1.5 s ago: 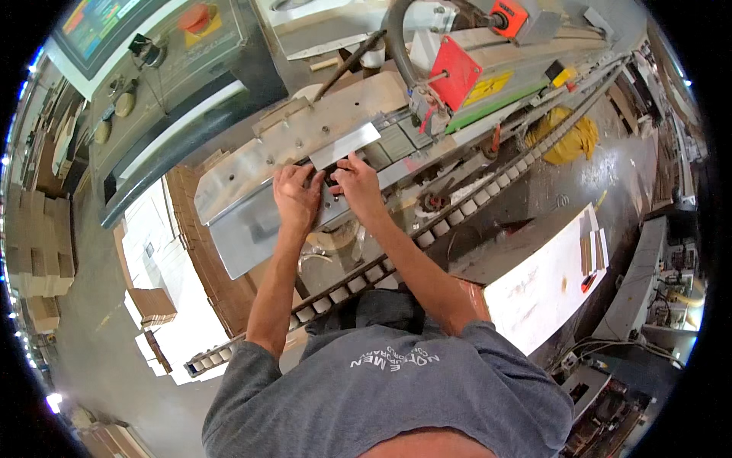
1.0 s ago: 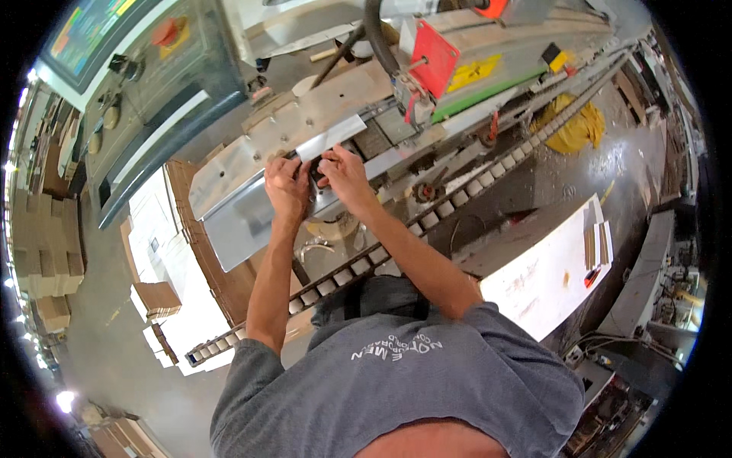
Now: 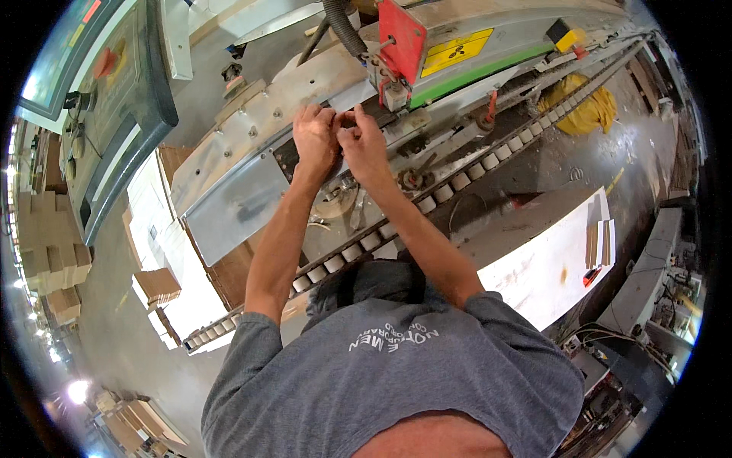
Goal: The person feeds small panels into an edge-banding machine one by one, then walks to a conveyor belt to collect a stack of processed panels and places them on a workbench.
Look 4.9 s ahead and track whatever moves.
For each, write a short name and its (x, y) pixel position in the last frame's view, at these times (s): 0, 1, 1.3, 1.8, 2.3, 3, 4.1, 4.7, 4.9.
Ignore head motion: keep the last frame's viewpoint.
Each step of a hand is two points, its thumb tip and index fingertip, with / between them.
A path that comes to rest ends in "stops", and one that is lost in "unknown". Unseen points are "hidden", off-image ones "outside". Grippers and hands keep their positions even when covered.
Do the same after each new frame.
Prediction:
small white panel: hidden hidden hidden hidden (380, 147) (485, 107) (336, 113) (340, 100) (345, 94)
stack of small white panels: (598, 243) (598, 243) (425, 86) (415, 76) (383, 126) (561, 255) stops
left hand: (339, 118)/(335, 117) (309, 328)/(308, 325) (294, 326)/(291, 320) (333, 223)/(321, 202) (370, 163)/(352, 136) (380, 159)/(363, 131) (314, 146)/(305, 131) (311, 131)/(305, 126) (318, 123)/(312, 119)
right hand: (341, 131)/(355, 106) (400, 113)/(411, 85) (425, 84)/(423, 48) (417, 84)/(410, 54) (393, 150)/(389, 105) (475, 96)/(479, 89) (334, 137)/(338, 122) (332, 122)/(332, 126) (340, 114)/(341, 119)

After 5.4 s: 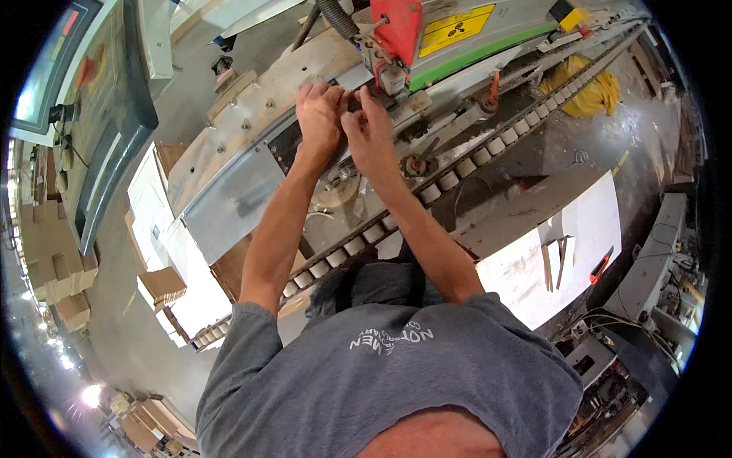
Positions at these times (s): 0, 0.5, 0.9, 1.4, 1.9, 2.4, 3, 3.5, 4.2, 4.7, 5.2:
small white panel: hidden hidden (440, 114) (395, 215) (328, 130) (310, 112) (312, 110) (341, 95) (373, 76) hidden hidden
left hand: (346, 97)/(340, 93) (168, 281)/(164, 278) (252, 256)/(250, 249) (343, 267)/(333, 242) (315, 158)/(306, 146) (294, 139)/(286, 127) (289, 134)/(283, 131) (316, 118)/(312, 118) (375, 88)/(372, 85) (335, 65)/(331, 56) unknown
right hand: (349, 117)/(357, 93) (338, 171)/(330, 151) (441, 129)/(448, 112) (409, 210)/(403, 200) (344, 144)/(344, 131) (309, 131)/(318, 117) (305, 132)/(310, 132) (334, 113)/(338, 115) (373, 144)/(375, 117) unknown

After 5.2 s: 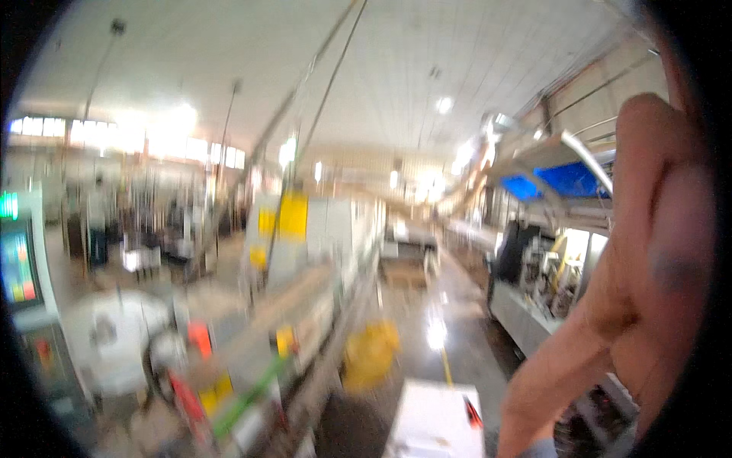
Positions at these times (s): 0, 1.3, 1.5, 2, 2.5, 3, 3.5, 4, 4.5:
small white panel: hidden (412, 409) (316, 443) (155, 443) (150, 437) (160, 424) (178, 403) hidden hidden
right hand: (332, 436)/(265, 245) (409, 409)/(410, 399) (328, 445)/(320, 433) outside/(173, 448) (154, 453)/(156, 448) (164, 438)/(165, 438) (188, 427)/(188, 409) (273, 451)/(265, 434) (405, 425)/(404, 416)

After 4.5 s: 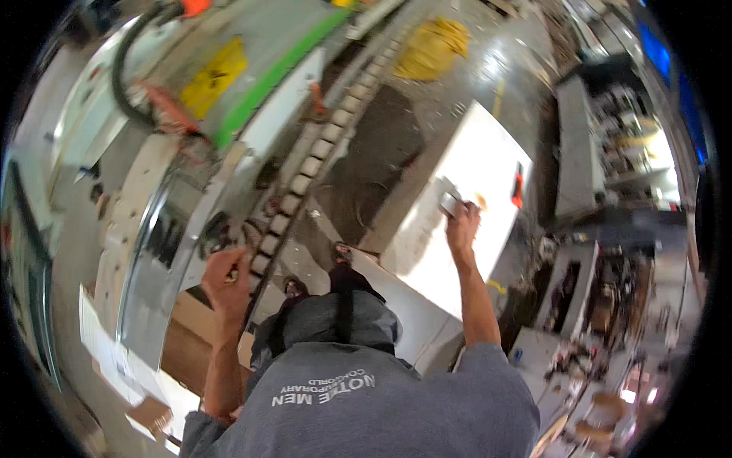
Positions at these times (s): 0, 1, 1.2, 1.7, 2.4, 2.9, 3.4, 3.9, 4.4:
small white panel: (452, 205) (156, 234) (154, 233) (156, 230) (181, 180) (188, 160) hidden hidden hidden
small white panel: hidden hidden hidden hidden hidden hidden hidden (457, 213) (300, 236)
left hand: (244, 256)/(243, 250) (158, 265)/(143, 256) (152, 271)/(140, 268) (153, 264)/(145, 265) (171, 216)/(166, 218) (194, 170)/(187, 171) (163, 263)/(160, 257) (248, 256)/(248, 249) (290, 276)/(270, 251)
right hand: (455, 213)/(459, 201) (167, 258)/(171, 231) (161, 253)/(165, 234) (161, 249)/(163, 243) (185, 199)/(189, 195) (231, 234)/(221, 204) (408, 220)/(419, 198) (454, 224)/(457, 209) (321, 222)/(315, 219)

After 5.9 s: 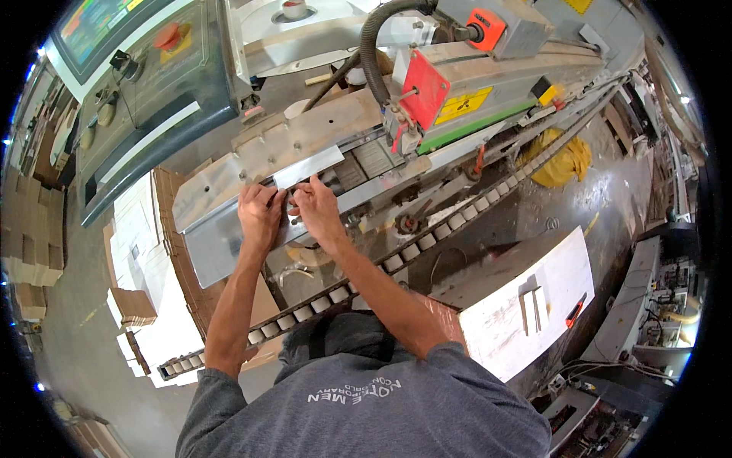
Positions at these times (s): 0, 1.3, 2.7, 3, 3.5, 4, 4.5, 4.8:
small white panel: hidden hidden (339, 211) (290, 185) (287, 179) (305, 171) (356, 145) (368, 138)
left hand: (281, 193)/(276, 191) (337, 140)/(337, 137) (322, 242)/(313, 211) (277, 212)/(266, 186) (261, 206)/(254, 193) (277, 196)/(271, 193) (338, 165)/(331, 163) (367, 149)/(360, 149)
right hand: (299, 190)/(300, 187) (482, 266)/(494, 250) (358, 213)/(352, 201) (294, 209)/(308, 193) (286, 200)/(290, 194) (301, 187)/(306, 191) (355, 161)/(363, 160) (358, 210)/(369, 179)

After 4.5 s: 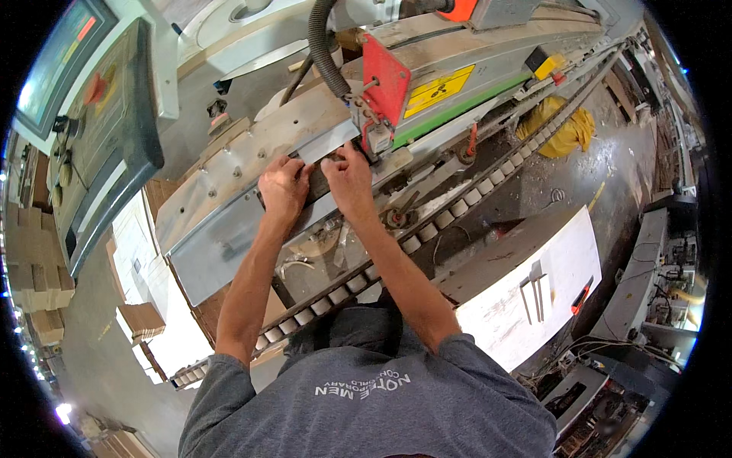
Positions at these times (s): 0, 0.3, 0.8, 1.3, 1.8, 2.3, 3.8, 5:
small white panel: (327, 142) (341, 132) hidden hidden hidden hidden hidden hidden
small white panel: hidden hidden hidden (549, 291) (376, 226) (266, 185) (319, 148) hidden
left hand: (309, 167)/(302, 165) (340, 145)/(334, 145) (305, 215)/(305, 212) (370, 252)/(370, 244) (347, 270)/(340, 239) (247, 220)/(237, 201) (294, 176)/(288, 175) (317, 240)/(318, 234)
right hand: (328, 161)/(337, 157) (331, 219)/(339, 183) (506, 282)/(523, 269) (542, 296)/(552, 289) (387, 237)/(373, 226) (262, 214)/(269, 198) (310, 166)/(315, 170) (517, 294)/(537, 281)

